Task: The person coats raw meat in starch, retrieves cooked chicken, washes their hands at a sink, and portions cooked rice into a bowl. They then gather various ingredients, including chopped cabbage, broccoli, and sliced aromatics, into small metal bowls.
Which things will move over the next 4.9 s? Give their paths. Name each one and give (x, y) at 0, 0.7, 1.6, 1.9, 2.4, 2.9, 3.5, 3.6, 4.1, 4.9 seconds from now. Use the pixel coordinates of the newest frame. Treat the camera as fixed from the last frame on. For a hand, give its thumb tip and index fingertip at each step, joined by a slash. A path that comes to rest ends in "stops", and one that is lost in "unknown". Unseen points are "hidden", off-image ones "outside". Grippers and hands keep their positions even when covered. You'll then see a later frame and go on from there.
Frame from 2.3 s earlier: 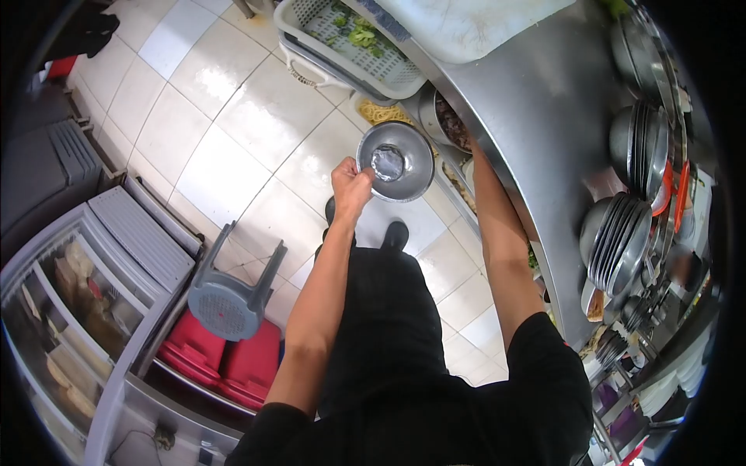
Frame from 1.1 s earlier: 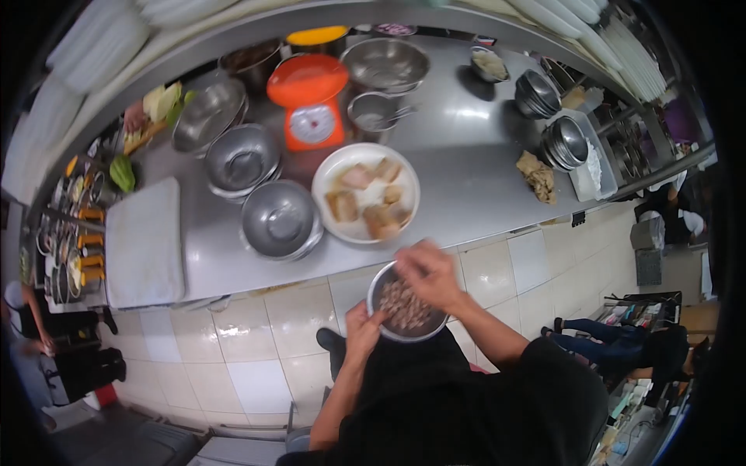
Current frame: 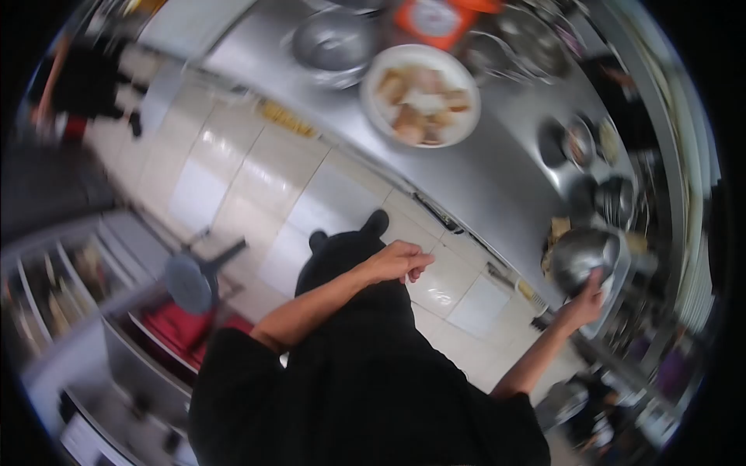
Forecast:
small steel bowl for shredded cabbage: (583, 261) (259, 211) (295, 160) (300, 163) (307, 161) (322, 168) (340, 181) (342, 181) (331, 190) (334, 191)
handful of shredded cabbage: hidden (338, 104) (312, 165) (319, 167) (322, 166) (332, 175) (349, 186) (350, 186) (337, 192) (335, 193)
left hand: (432, 260)/(420, 271) (273, 226)/(271, 230) (297, 178)/(298, 177) (299, 179)/(301, 171) (304, 178)/(304, 170) (318, 189)/(317, 179) (333, 197)/(333, 192) (334, 197)/(334, 192) (325, 207)/(323, 198) (323, 209)/(321, 203)
right hand: (596, 268)/(590, 272) (317, 119)/(329, 102) (306, 172)/(306, 158) (335, 128)/(341, 115) (336, 129)/(341, 126) (379, 156)/(386, 155) (413, 168)/(416, 170) (409, 164)/(413, 167) (342, 191)/(329, 179) (364, 170)/(362, 164)

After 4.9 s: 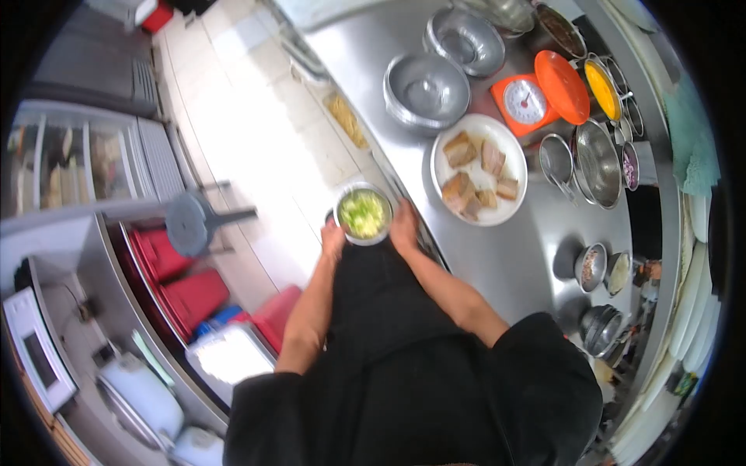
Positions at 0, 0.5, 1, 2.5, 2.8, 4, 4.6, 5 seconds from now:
small steel bowl for shredded cabbage: (364, 214) (371, 209) (365, 229) (550, 298) stops
handful of shredded cabbage: (362, 214) (369, 209) (363, 227) (548, 296) stops
left hand: (347, 225)/(347, 218) (352, 209)/(358, 207) (345, 223)/(352, 220) (435, 324)/(427, 314) (666, 364)/(682, 351) unknown
right hand: (399, 209)/(399, 202) (432, 204)/(436, 205) (374, 242)/(382, 233) (533, 343)/(535, 346) (528, 347)/(535, 347) (542, 324)/(532, 318) unknown

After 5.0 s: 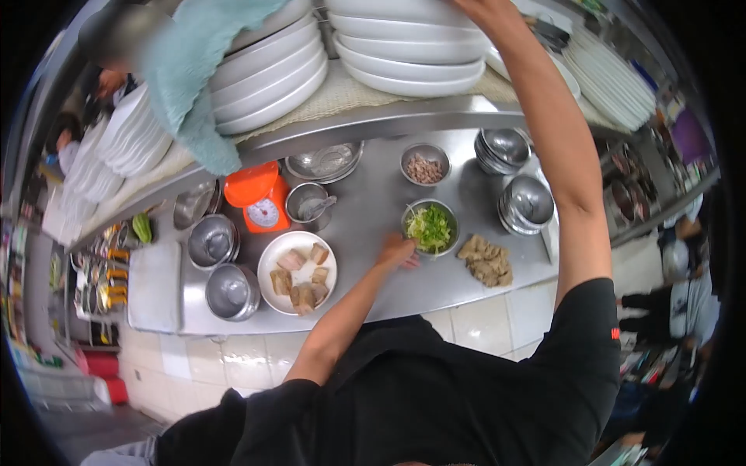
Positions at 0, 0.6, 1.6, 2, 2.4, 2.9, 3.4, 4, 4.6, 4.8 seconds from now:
small steel bowl for shredded cabbage: (430, 227) (407, 234) (399, 222) (396, 191) stops
white oval serving dish: (402, 6) outside (418, 238) (401, 216) (388, 209) stops
steel bowl for broccoli: (212, 240) (212, 240) (212, 240) (212, 240) (208, 242) (196, 244) (159, 376) (196, 376) (196, 370) (196, 368)
handful of shredded cabbage: (428, 228) (405, 235) (398, 225) (396, 192) stops
left hand: (416, 238)/(412, 245) (387, 246)/(388, 250) (374, 232)/(376, 242) (332, 292)/(335, 293) (227, 397)/(231, 397) (173, 394)/(180, 397) (152, 383)/(156, 387) (193, 385)/(191, 390) (194, 380)/(191, 384) (193, 378)/(190, 382)
right hand: outside (602, 32)/(598, 22) (406, 266)/(432, 261) (385, 245)/(397, 242) (200, 266)/(202, 250) (162, 250)/(173, 241) (160, 392)/(156, 388) (189, 343)/(199, 339) (200, 306)/(199, 291) (203, 305)/(205, 290)

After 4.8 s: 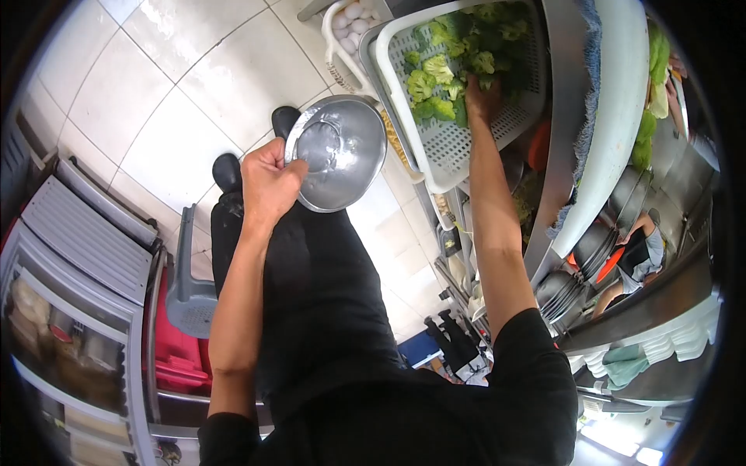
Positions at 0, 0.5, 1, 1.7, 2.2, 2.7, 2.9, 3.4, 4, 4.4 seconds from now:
steel bowl for broccoli: (336, 153) (328, 145) (310, 136) (326, 153) (432, 261) (707, 290) (671, 284) (623, 286) (614, 280) (614, 277)
white plastic basket of broccoli: (460, 91) (460, 91) (460, 91) (460, 91) (446, 102) (428, 130) stops
handful of broccoli florets: (480, 72) (425, 132) (301, 125) (313, 150) (427, 259) hidden (674, 285) (624, 286) (615, 279) (614, 276)
left hand: (294, 165)/(279, 176) (280, 164)/(267, 178) (257, 159)/(255, 165) (266, 173)/(265, 180) (293, 324)/(318, 282) unknown
right hand: (467, 74)/(491, 71) (426, 110)/(440, 108) (428, 60)/(458, 70) (315, 230)/(329, 163) (480, 163)/(492, 156) (433, 313)/(422, 294) (439, 321)/(428, 304) (393, 318)/(374, 308) (396, 319)/(385, 314) (415, 313)/(405, 307)

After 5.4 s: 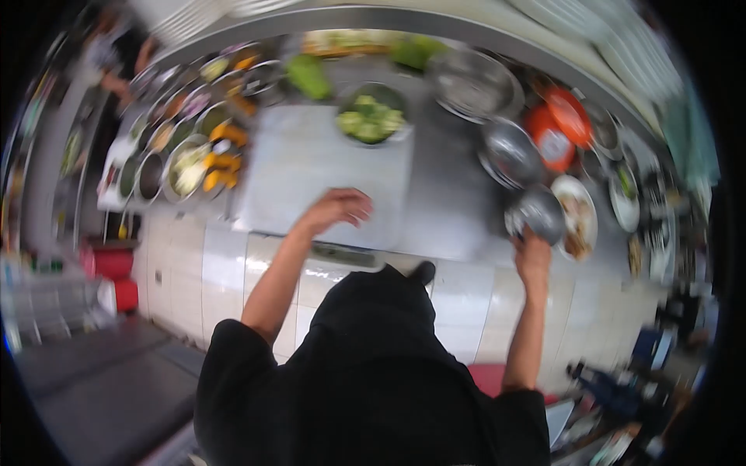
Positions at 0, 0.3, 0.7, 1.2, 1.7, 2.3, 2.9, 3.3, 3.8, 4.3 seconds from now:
steel bowl for aromatics: (537, 217) (544, 213) (330, 162) (124, 190) (110, 202) (117, 188) (124, 171) (136, 157) (136, 153) (149, 137)
pinch of ginger strips: hidden hidden hidden hidden hidden (162, 144) (129, 133) (131, 160) (132, 156) (141, 142)
left hand: (363, 203)/(368, 204) (309, 239)/(315, 241) (218, 197)/(228, 209) (112, 203)/(111, 200) (103, 218)/(100, 220) (109, 204)/(106, 205) (116, 184)/(112, 187) (124, 170)/(122, 169) (125, 164)/(123, 166) (136, 148)/(132, 150)
right hand: (516, 240)/(523, 228) (551, 215)/(556, 215) (312, 202)/(323, 191) (136, 141)/(137, 135) (159, 141)/(162, 138) (162, 143)/(166, 141) (128, 135)/(131, 132) (126, 143)/(127, 140) (205, 81)/(212, 73) (204, 85)/(211, 77)

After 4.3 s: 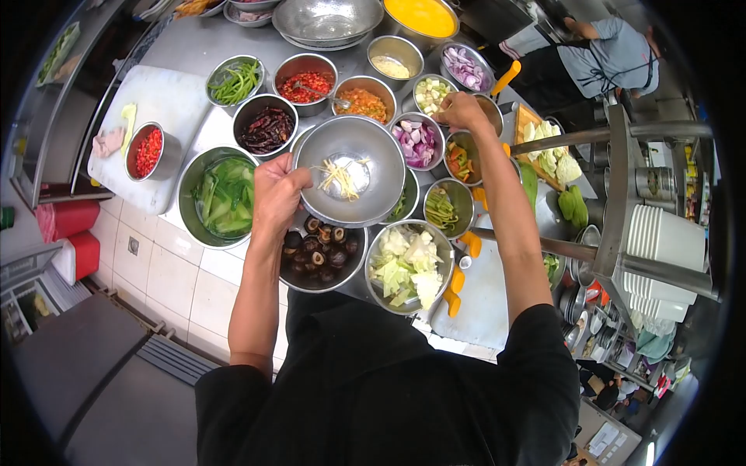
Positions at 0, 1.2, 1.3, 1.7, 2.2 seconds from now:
steel bowl for aromatics: (349, 170) (372, 151) (381, 148) (378, 162) (373, 163)
pinch of ginger strips: (339, 178) (360, 159) (371, 157) (372, 172) (366, 173)
pinch of scallion pieces: (439, 112) (432, 106) (399, 128) (376, 160) (363, 163)
left hand: (307, 175)/(300, 180) (339, 153)/(340, 153) (347, 151)/(350, 151) (341, 166)/(342, 163) (334, 170)/(334, 172)
right hand: (437, 119)/(446, 111) (431, 110)/(430, 103) (428, 119)/(425, 109) (470, 118)/(469, 114) (474, 116)/(477, 114)

